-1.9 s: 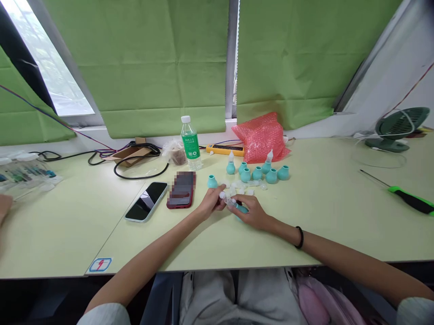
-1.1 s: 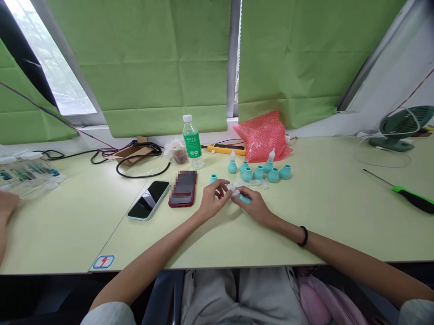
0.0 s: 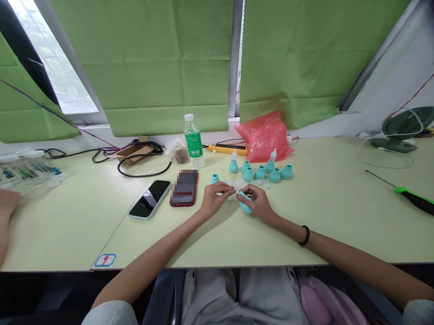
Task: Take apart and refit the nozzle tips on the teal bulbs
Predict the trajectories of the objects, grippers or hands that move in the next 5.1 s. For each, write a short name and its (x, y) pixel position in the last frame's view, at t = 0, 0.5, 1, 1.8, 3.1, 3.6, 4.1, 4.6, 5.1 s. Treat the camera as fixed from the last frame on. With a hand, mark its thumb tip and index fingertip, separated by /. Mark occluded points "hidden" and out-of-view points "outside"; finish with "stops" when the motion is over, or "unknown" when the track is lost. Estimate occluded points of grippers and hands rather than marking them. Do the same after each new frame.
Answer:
teal bulb: (245, 206) (245, 206) (246, 206) (245, 206) (244, 205) (245, 206) (244, 206) (243, 202) (248, 196)
left hand: (236, 192)/(236, 191) (233, 195)/(236, 193) (231, 197)/(232, 198) (233, 196)/(232, 200) (233, 194)/(236, 192) (230, 196)/(231, 198) (232, 195)/(232, 197) (229, 189)/(225, 192) (225, 183)/(225, 187)
right hand: (238, 196)/(242, 195) (239, 195)/(243, 196) (239, 198)/(244, 199) (238, 198)/(242, 199) (238, 197)/(242, 197) (238, 197)/(243, 198) (237, 198)/(239, 197) (238, 194)/(235, 191) (242, 187)/(240, 187)

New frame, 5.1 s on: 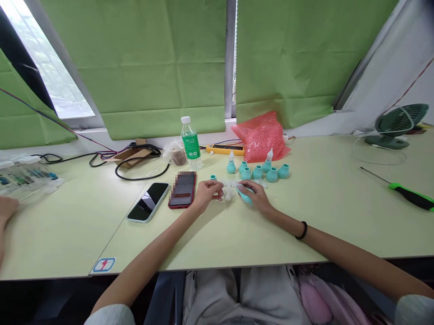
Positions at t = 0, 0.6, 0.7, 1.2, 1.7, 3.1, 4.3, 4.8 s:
teal bulb: (245, 196) (241, 199) (240, 203) (240, 207) (239, 208) (254, 181) (278, 187) (278, 187)
teal bulb: (267, 166) (267, 166) (267, 166) (267, 166) (267, 166) (267, 166) hidden (261, 176)
translucent white nozzle tip: (234, 187) (229, 192) (229, 198) hidden hidden hidden hidden hidden
translucent white nozzle tip: (270, 154) (270, 154) (270, 154) (270, 154) (270, 154) (270, 154) hidden (260, 158)
left hand: (223, 184)/(223, 188) (221, 190)/(227, 191) (227, 193)/(229, 198) (239, 206)/(229, 208) (235, 198)/(226, 211) (234, 202)/(234, 191) (241, 211)/(248, 198) (231, 193)/(232, 190)
right hand: (239, 188)/(238, 188) (234, 199)/(232, 197) (232, 204)/(230, 201) (233, 215)/(232, 213) (233, 216)/(233, 216) (248, 176)/(249, 177) unknown

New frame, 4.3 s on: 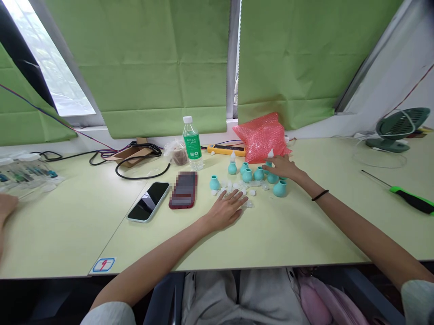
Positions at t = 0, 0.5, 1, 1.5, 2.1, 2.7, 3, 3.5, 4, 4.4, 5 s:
teal bulb: hidden (264, 177) (245, 210) (249, 201) (247, 206) (246, 206) (245, 206) (244, 208) (249, 204) (254, 200) (245, 208)
translucent white nozzle tip: hidden (263, 159) (230, 198) (238, 190) (238, 192) (238, 193) (238, 191) (238, 192) (235, 192) (242, 191) (237, 197)
left hand: (242, 212)/(250, 200) (233, 194)/(233, 191) (228, 185)/(225, 202) (234, 199)/(233, 192) (236, 194)/(236, 198) (235, 192)/(236, 197) (234, 193)/(235, 190) (235, 195)/(236, 195) (231, 195)/(230, 198) (227, 195)/(229, 197) (235, 196)/(228, 210)

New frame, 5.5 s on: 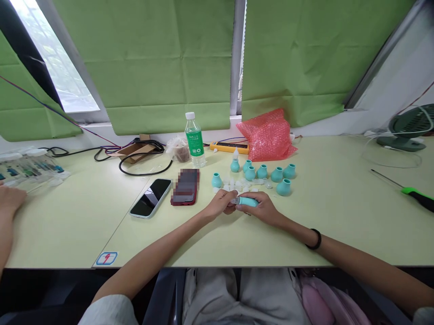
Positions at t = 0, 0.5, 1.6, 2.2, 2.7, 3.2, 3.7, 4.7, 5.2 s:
teal bulb: (248, 202) (257, 191) (221, 166) stops
teal bulb: (235, 166) (235, 166) (235, 166) (235, 166) (246, 155) (247, 194) (253, 194) (249, 205) (245, 206)
translucent white nozzle tip: (236, 154) (236, 154) (236, 154) (236, 154) (246, 146) (235, 190) (240, 187) stops
left hand: (239, 193)/(227, 203) (236, 195)/(232, 194) (243, 210)/(244, 191) (243, 210)/(246, 194) (235, 192)/(237, 186) (231, 186)/(228, 200) (231, 187)/(231, 191) (237, 191)/(240, 191) (236, 195)/(240, 193)
right hand: (238, 209)/(236, 204) (251, 187)/(248, 184) (219, 165)/(221, 161) (236, 158)/(239, 147) (241, 151)/(241, 146) (236, 194)/(235, 186) (241, 193)/(237, 182) (246, 183)/(240, 196) (244, 184)/(240, 197)

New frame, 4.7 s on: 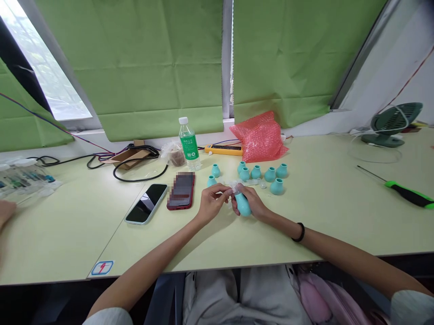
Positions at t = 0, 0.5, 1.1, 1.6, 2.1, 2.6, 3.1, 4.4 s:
teal bulb: (243, 205) (240, 206) (240, 206) (240, 206) (246, 196) (239, 196) (237, 201) (237, 175)
translucent white nozzle tip: (236, 189) (235, 189) (235, 189) (234, 189) (238, 184) (227, 194) hidden hidden
left hand: (231, 193)/(234, 192) (231, 196)/(235, 194) (230, 194)/(234, 192) (230, 195)/(231, 196) (226, 194)/(227, 196) (228, 190)/(228, 193) (229, 190)/(222, 201) (238, 207)/(238, 189)
right hand: (239, 184)/(235, 198) (238, 185)/(235, 198) (240, 184)/(234, 196) (238, 185)/(234, 198) (244, 180)/(239, 185) (229, 202)/(230, 196) (226, 207)/(230, 205) (240, 177)/(238, 168)

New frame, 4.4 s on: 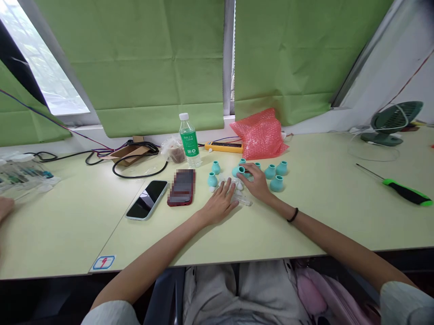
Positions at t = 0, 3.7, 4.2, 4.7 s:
teal bulb: (237, 172) (228, 173) stops
left hand: (238, 204)/(238, 185) (215, 189)/(212, 185) (218, 189)/(216, 186) (231, 196)/(230, 190)

